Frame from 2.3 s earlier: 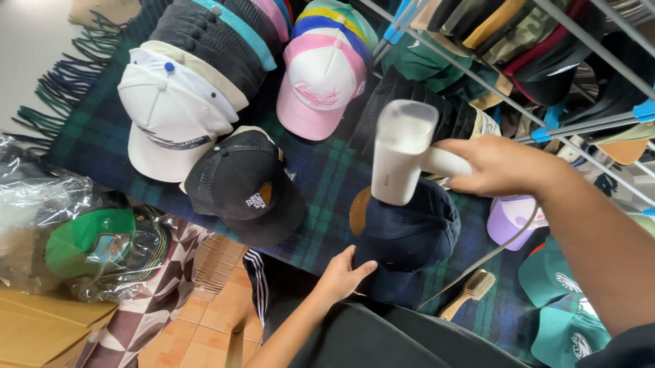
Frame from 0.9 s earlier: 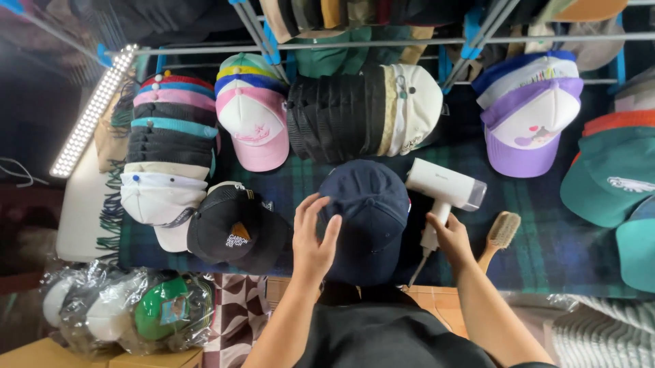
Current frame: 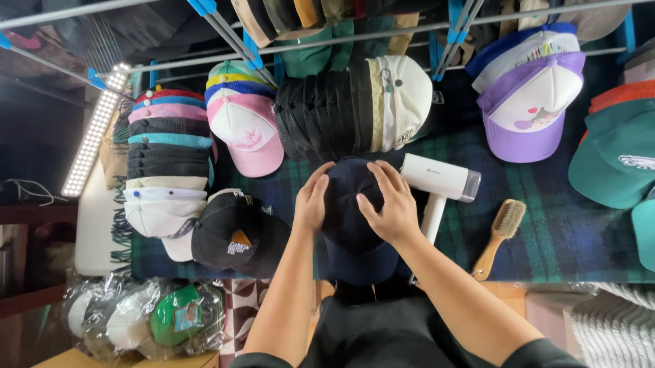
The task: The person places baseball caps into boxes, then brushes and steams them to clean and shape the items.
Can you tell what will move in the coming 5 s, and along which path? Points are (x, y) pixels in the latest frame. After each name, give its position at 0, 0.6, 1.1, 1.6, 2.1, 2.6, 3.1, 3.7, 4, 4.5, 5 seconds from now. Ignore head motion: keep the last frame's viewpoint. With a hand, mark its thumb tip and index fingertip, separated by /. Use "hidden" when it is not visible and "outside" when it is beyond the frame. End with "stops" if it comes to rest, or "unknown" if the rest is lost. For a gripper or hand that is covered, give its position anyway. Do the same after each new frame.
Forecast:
wooden brush: (498, 237) (498, 235) (484, 240) (417, 218) (374, 197) (330, 158) (291, 222) (415, 231) (405, 238) (339, 270) (443, 284)
left hand: (323, 177)/(332, 163) (315, 225)/(313, 208) (347, 252)/(326, 225) (350, 251)/(321, 221) (345, 252)/(322, 229) (341, 261)/(323, 239) (341, 267)/(330, 246) (331, 250)/(333, 245) (329, 250)/(335, 244) (327, 249)/(335, 248) (301, 231)/(322, 249)
right hand: (358, 196)/(370, 165) (487, 246)/(503, 238) (466, 270)/(481, 245) (409, 247)/(416, 224) (399, 221)/(391, 207) (361, 184)/(355, 177) (313, 214)/(318, 208) (414, 270)/(419, 242) (396, 268)/(410, 247) (351, 296)/(346, 282) (435, 318)/(435, 307)

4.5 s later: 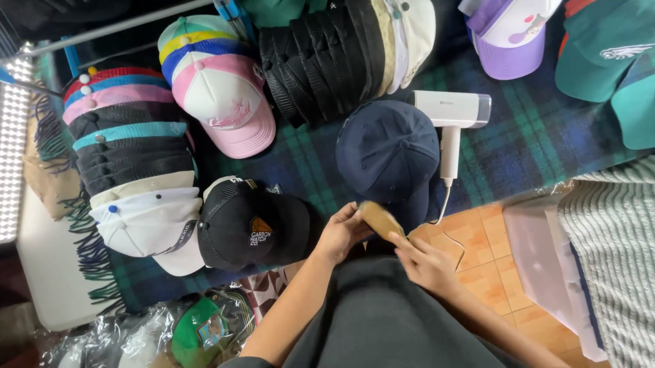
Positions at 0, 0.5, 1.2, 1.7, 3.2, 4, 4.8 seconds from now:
wooden brush: (386, 226) (483, 211) (482, 157) (495, 162) stops
navy baseball cap: (388, 162) (388, 162) (388, 162) (395, 161) (395, 189) (398, 196) (501, 198)
left hand: (361, 211)/(369, 207) (333, 198)/(359, 211) (344, 181)/(331, 164) (359, 173)/(337, 147) (343, 181)/(344, 177) (354, 186)/(367, 191) (469, 160)/(485, 174)
right hand: (402, 249)/(395, 236) (480, 245)/(478, 236) (482, 170)/(489, 159) (438, 142)/(432, 110) (439, 139)/(431, 138) (443, 145)/(414, 158) (566, 163)/(542, 171)

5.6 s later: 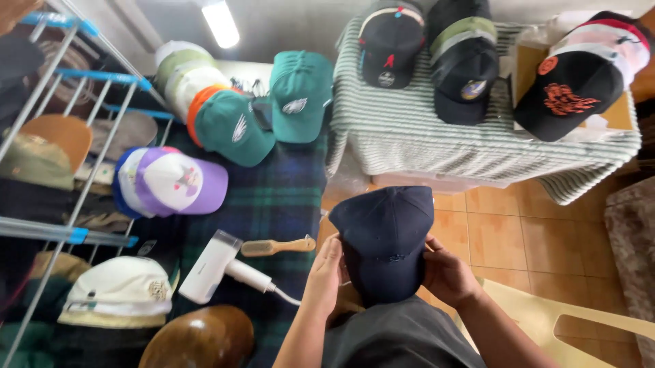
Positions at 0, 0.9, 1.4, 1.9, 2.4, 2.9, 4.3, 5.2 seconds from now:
navy baseball cap: (384, 243) (302, 199) (290, 260) (279, 174) (225, 176) (197, 184) (200, 174) (200, 174)
left hand: (335, 239)/(350, 232) (312, 236)/(296, 225) (282, 279)/(263, 270) (267, 203)/(254, 199) (229, 179)/(222, 197) (221, 188)/(206, 202) outside outside
right hand: (423, 253)/(416, 235) (331, 179)/(310, 172) (312, 221)/(297, 227) (303, 169)/(300, 166) (244, 154)/(229, 141) (230, 173)/(213, 162) outside outside

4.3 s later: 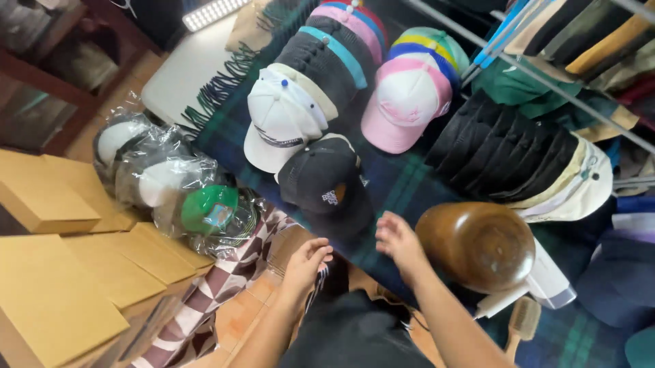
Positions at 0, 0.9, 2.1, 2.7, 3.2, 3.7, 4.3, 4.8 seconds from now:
wooden brush: (520, 329) (520, 329) (520, 329) (520, 329) (520, 329) (524, 319) (533, 304) (478, 253)
pink and white trucker cap: (406, 102) (398, 146) (456, 247) (453, 250) (474, 257) (461, 250) stops
left hand: (326, 252)/(328, 243) (326, 194)/(332, 186) (413, 250)/(407, 237) (418, 266)/(398, 251) (447, 231)/(455, 209) (455, 213)/(452, 208) (444, 219)/(444, 212) (433, 242)/(432, 225)
right hand: (385, 233)/(386, 219) (409, 182)/(410, 171) (495, 200)/(490, 195) (515, 213)/(506, 205) (532, 283)/(539, 260) (526, 309)/(551, 302) (532, 345)/(555, 327) (536, 292)/(537, 297)

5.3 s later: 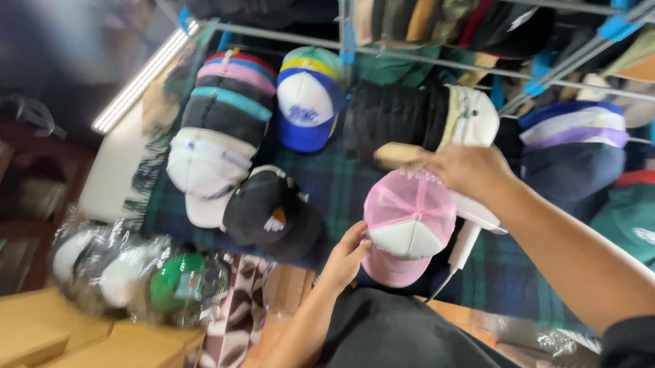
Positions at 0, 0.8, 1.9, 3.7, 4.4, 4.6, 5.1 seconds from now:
wooden brush: (407, 156) (464, 212) (563, 273) hidden hidden hidden hidden
stack of teal caps: outside outside outside (514, 233) (127, 180) (102, 160) (147, 98)
left hand: (369, 241)/(368, 223) (369, 232)/(371, 222) (547, 289)/(548, 291) (423, 260)/(420, 220) (154, 236)/(167, 215) (132, 216)/(133, 205) (154, 141)/(153, 138)
right hand: (435, 176)/(423, 171) (463, 241)/(467, 228) outside (592, 242)/(565, 221) (263, 159)/(253, 130) (320, 193)/(311, 180) (355, 202)/(351, 195)

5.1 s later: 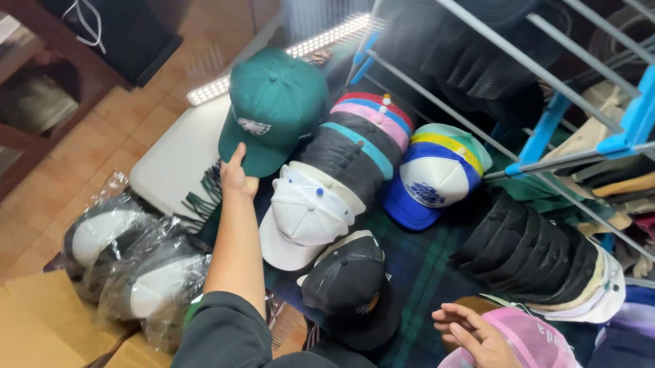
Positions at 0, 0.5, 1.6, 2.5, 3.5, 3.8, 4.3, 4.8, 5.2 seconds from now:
stack of teal caps: (271, 107) (257, 96) (269, 122) (303, 109) stops
stack of teal and orange caps: outside outside outside outside outside outside outside (401, 309) (243, 160)
left hand: (242, 146)/(236, 137) (227, 151)/(218, 127) (222, 163)/(215, 149) (362, 258)/(370, 266) outside outside outside outside/(355, 339) (212, 212)/(210, 203)
right hand: (454, 324)/(443, 307) (463, 325)/(453, 304) (412, 298)/(405, 272) outside outside outside outside (429, 353)/(414, 338) (266, 198)/(294, 174)

